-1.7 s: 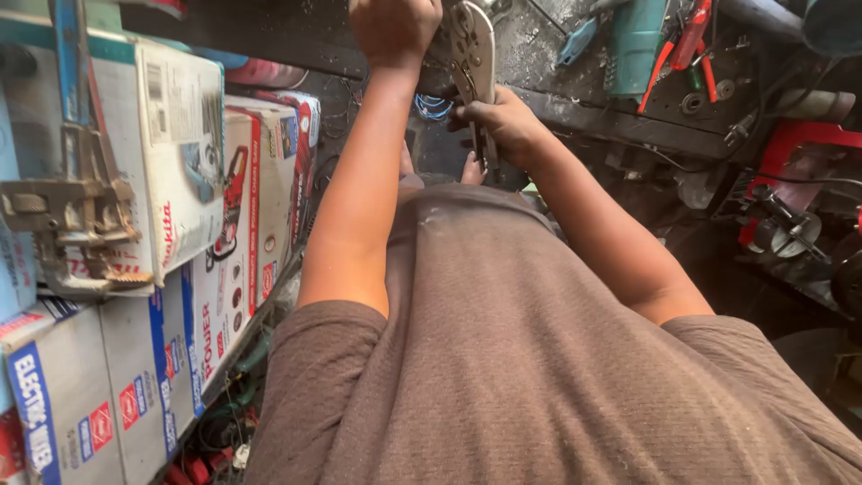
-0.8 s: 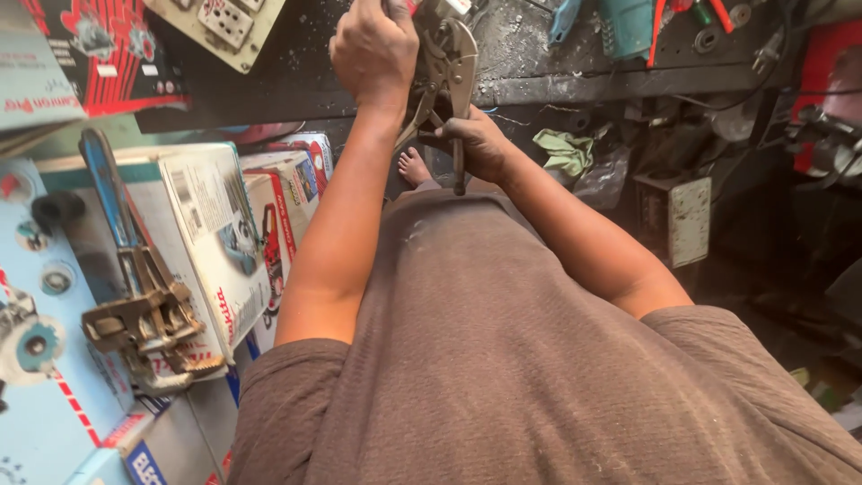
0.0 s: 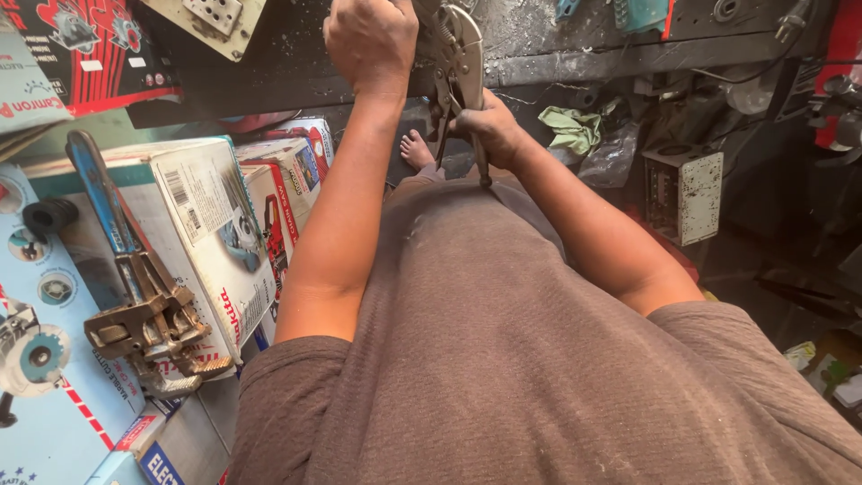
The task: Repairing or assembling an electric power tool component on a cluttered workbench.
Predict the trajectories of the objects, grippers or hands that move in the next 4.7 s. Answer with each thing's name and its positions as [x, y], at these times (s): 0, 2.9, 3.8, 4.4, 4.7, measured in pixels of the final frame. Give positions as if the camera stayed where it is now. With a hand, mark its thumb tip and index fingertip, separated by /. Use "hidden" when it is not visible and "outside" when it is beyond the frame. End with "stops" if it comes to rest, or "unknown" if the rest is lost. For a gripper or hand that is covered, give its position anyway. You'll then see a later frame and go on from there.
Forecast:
silver locking pliers: [463, 81] [485, 76] [506, 95] stops
right hand: [455, 120]/[441, 98] [487, 114]/[468, 105] [503, 122]/[487, 113] [504, 129]/[492, 132] [503, 135]/[490, 138]

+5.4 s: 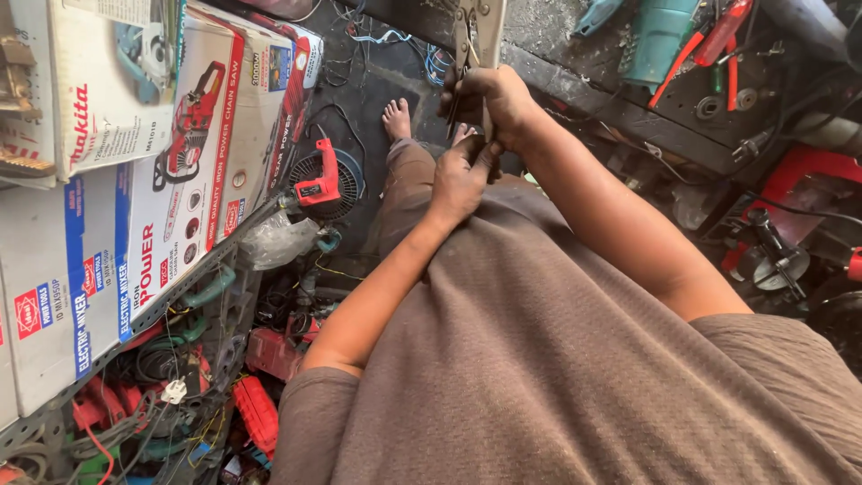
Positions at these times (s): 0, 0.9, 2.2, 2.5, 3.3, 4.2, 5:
silver locking pliers: [478, 54] [477, 49] [486, 40] [478, 41] [464, 31] [467, 30] [458, 35]
left hand: [498, 144]/[495, 154] [495, 147]/[496, 164] [513, 53]/[436, 53] [509, 48]/[455, 69] [494, 38]/[456, 66] [496, 46]/[456, 70] [497, 49]/[454, 54]
right hand: [463, 85]/[449, 81] [464, 84]/[449, 82] [469, 78]/[452, 79] [465, 88]/[452, 83] [499, 132]/[481, 150] [470, 126]/[444, 123] [451, 116]/[451, 114]

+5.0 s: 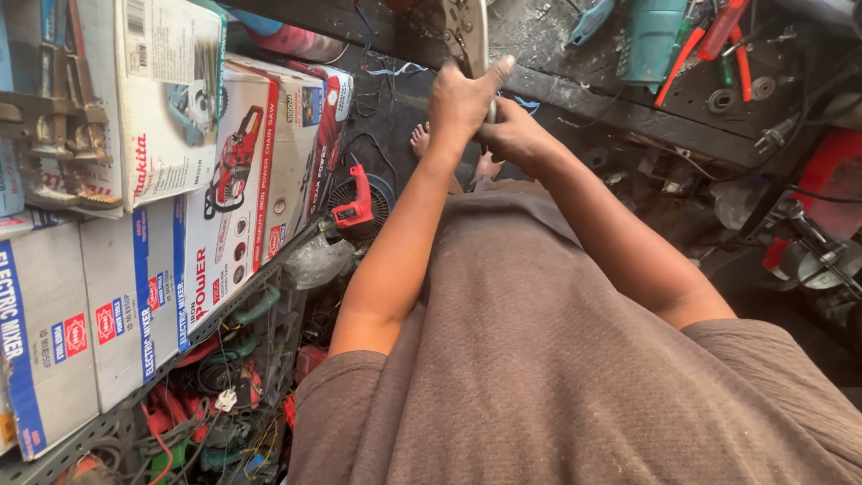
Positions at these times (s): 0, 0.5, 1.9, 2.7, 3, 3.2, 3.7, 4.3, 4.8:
silver locking pliers: [470, 51] [470, 47] [476, 61] [476, 60] [475, 59] [475, 59] [469, 52] [476, 53] [498, 66]
left hand: [509, 61]/[468, 69] [519, 74]/[459, 72] [506, 82]/[456, 73] [500, 86]/[454, 69] [500, 87]/[454, 68] [500, 88]/[455, 70] [493, 76]/[460, 68] [506, 76]/[457, 64] [516, 72]/[468, 50]
right hand: [467, 128]/[468, 126] [475, 131]/[476, 128] [476, 127]/[466, 124] [465, 126]/[450, 112] [467, 125]/[453, 113] [467, 126]/[454, 118] [467, 101]/[457, 101] [479, 123]/[478, 111] [482, 108]/[482, 83]

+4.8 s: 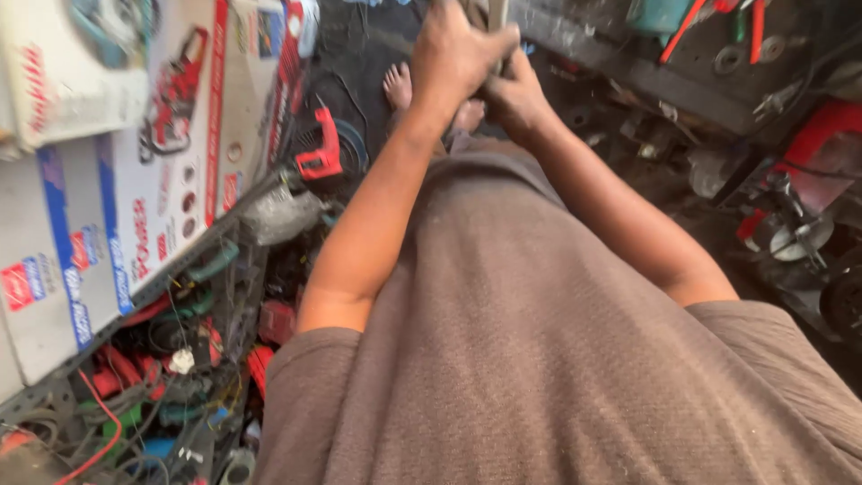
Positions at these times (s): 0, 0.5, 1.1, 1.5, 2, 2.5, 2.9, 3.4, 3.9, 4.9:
silver locking pliers: [490, 16] [491, 33] [487, 13] [473, 2] outside [481, 3] [481, 4] [481, 6] [482, 6] outside
left hand: [510, 24]/outside [502, 16]/[475, 13] outside outside [508, 9]/outside outside outside stops
right hand: [471, 63]/[472, 35] [465, 44]/[468, 18] [468, 49]/[464, 10] [458, 40]/[453, 27] [488, 39]/outside [470, 50]/[470, 13] [474, 55]/[469, 12] [474, 55]/[469, 20] [475, 58]/[467, 19] [493, 82]/[483, 109]

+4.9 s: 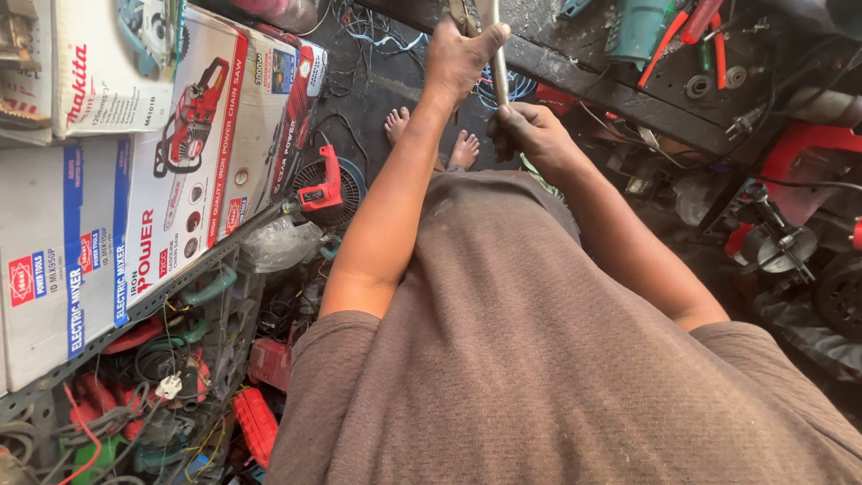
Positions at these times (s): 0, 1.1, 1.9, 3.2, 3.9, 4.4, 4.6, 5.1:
left hand: [510, 30]/[484, 32] [508, 31]/[484, 35] [510, 38]/[475, 24] [513, 32]/[474, 18] [506, 29]/[477, 24] [510, 38]/[466, 40] [496, 38]/[459, 39] [493, 39]/[466, 49]
right hand: [504, 108]/[493, 133] [487, 82]/[460, 91] [483, 84]/[465, 83] [479, 77]/[458, 77] [475, 88]/[464, 77] [468, 83]/[459, 82] [464, 83]/[457, 88] [463, 88]/[456, 88]

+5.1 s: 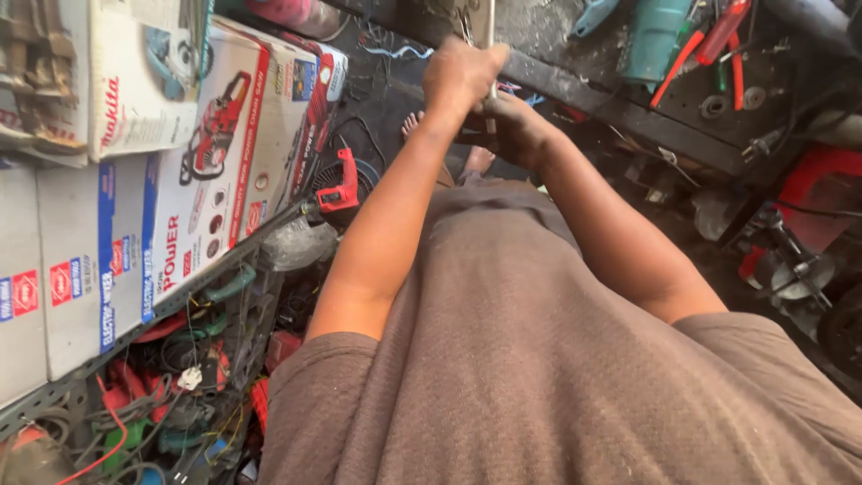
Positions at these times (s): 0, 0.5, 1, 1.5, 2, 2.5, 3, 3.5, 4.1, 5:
right hand: [466, 96]/[459, 96] [466, 85]/[455, 86] [468, 82]/[458, 92] [459, 81]/[453, 90] [462, 76]/[454, 83] [493, 114]/[470, 138] [487, 116]/[476, 139] [481, 116]/[477, 140] [472, 106]/[484, 126] [498, 115]/[483, 135]

